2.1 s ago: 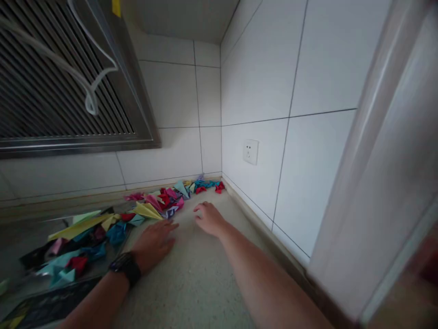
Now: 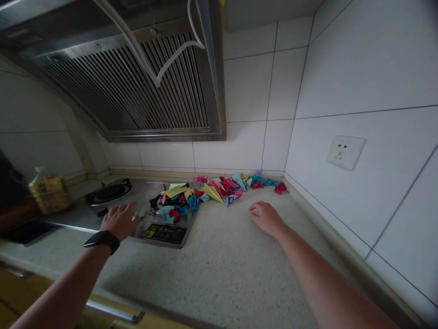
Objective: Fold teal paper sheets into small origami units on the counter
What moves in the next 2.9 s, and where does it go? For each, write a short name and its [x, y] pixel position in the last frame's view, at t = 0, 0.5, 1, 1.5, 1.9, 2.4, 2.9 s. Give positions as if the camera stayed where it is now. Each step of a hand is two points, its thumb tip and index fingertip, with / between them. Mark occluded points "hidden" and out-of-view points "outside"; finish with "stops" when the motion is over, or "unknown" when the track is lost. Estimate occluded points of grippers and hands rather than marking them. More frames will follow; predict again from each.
light green origami piece: [139, 216] [140, 216] [153, 197] [181, 211] stops
left hand: [139, 215]/[136, 203] [142, 217]/[141, 212] [159, 198]/[159, 191] [247, 234]/[251, 232] [240, 219]/[245, 218] [242, 224]/[246, 226] [243, 226]/[248, 224]
right hand: [254, 213]/[251, 210] [254, 213]/[252, 211] [253, 214]/[250, 212] [255, 216]/[252, 213] [258, 214]/[254, 211] [248, 203]/[247, 195] [214, 201]/[221, 179]

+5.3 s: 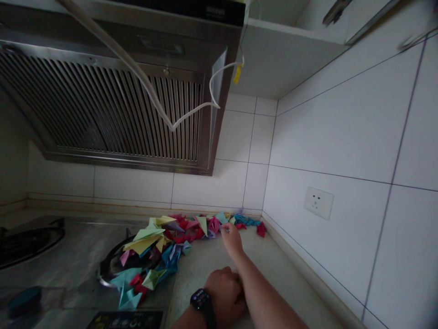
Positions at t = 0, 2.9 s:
pile of colorful origami pieces: [192, 229] [180, 238]
right hand: [225, 230]/[222, 228] [194, 211]/[187, 206]

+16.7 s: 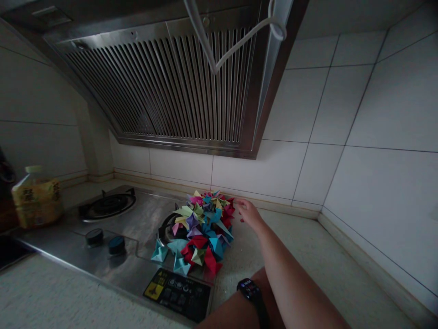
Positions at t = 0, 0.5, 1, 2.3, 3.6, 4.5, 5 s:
small teal origami unit: hidden [238, 235] [238, 235] [286, 287] [286, 284] [285, 280] [286, 276]

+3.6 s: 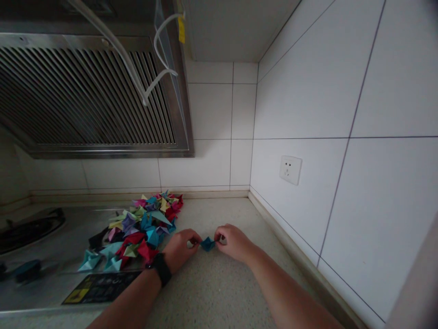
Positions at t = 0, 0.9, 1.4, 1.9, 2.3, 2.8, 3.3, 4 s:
small teal origami unit: [207, 244] [207, 241] [208, 238] [207, 235] [202, 235] [204, 235] [204, 234] [204, 238]
left hand: [196, 244]/[201, 242] [198, 246]/[197, 242] [199, 243]/[197, 241] [200, 241]/[201, 232] [205, 244]/[204, 232] [202, 239]/[202, 233] [204, 241]/[204, 245] [201, 245]/[204, 244]
right hand: [218, 244]/[216, 240] [216, 243]/[213, 241] [219, 238]/[218, 236] [218, 236]/[215, 235] [213, 239]/[211, 236] [208, 244]/[210, 242] [208, 241]/[207, 235] [209, 239]/[207, 237]

